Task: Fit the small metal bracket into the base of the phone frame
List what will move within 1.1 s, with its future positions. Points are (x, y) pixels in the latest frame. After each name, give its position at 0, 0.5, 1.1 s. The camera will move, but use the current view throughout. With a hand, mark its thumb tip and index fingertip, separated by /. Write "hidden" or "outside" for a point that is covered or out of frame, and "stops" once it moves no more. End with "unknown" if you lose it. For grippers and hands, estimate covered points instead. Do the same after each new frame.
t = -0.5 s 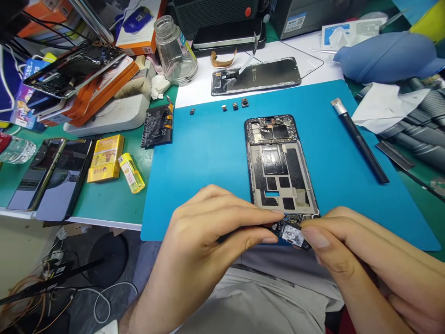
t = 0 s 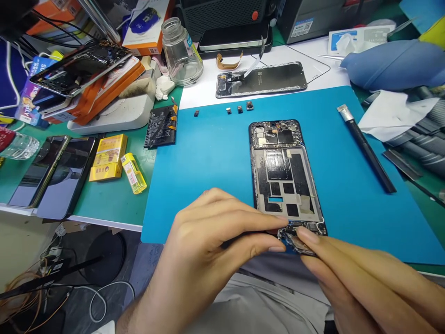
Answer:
left hand: (304, 245)/(298, 226) (286, 239)/(290, 227) (295, 247)/(288, 235)

